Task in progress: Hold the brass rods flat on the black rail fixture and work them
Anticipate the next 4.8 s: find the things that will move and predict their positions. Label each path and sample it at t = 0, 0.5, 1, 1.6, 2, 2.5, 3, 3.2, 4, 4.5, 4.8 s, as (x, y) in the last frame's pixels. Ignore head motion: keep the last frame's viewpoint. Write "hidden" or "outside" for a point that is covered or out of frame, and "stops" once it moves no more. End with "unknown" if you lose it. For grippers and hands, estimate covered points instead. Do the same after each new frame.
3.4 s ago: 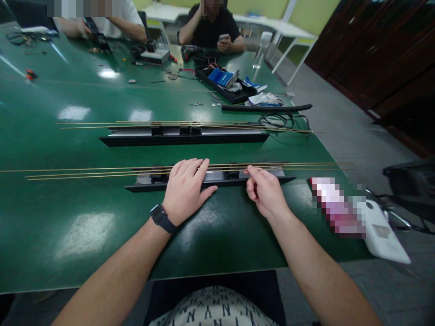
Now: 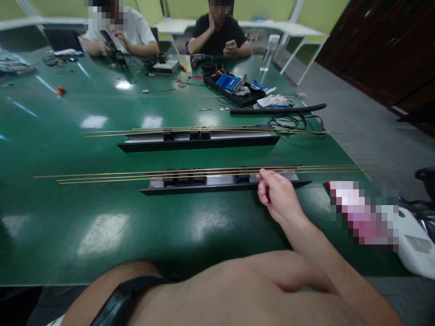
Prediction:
long thin brass rod: (223, 174) (225, 174) (206, 176) (220, 174) stops

